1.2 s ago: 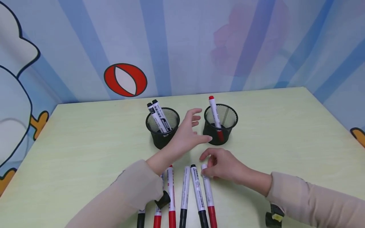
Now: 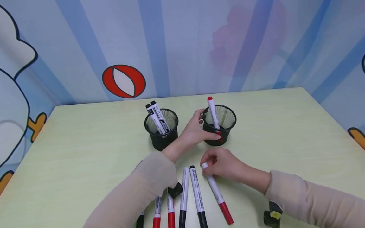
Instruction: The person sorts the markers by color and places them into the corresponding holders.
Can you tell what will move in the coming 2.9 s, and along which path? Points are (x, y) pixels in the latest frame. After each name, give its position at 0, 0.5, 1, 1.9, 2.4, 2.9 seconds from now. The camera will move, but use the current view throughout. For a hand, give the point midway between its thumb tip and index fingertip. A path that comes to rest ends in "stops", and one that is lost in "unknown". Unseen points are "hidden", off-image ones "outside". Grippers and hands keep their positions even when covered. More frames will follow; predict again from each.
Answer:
white marker with red cap and white end: (217, 193) (217, 190) (217, 182) (225, 155) (230, 136) (235, 114)
right hand: (201, 165) (204, 159) (205, 149) (216, 125) (224, 108) (232, 89)

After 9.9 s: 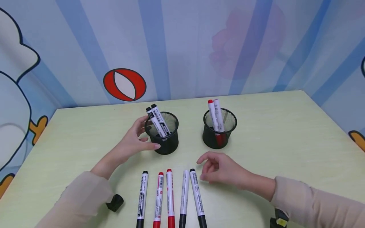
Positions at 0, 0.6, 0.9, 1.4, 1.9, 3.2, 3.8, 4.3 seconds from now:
white marker with black cap: (198, 200) (198, 200) (198, 200) (198, 200) (198, 200) (204, 190) (198, 173) (191, 140)
right hand: (198, 167) (195, 171) (194, 173) (193, 173) (193, 173) (192, 163) (190, 147) (186, 115)

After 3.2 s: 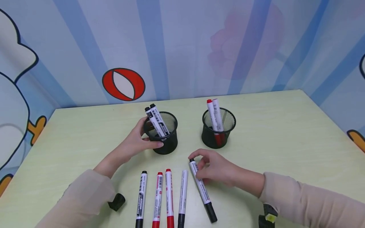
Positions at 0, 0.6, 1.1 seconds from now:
white marker with black cap: (203, 190) (197, 173) (190, 139)
right hand: (191, 163) (189, 147) (185, 115)

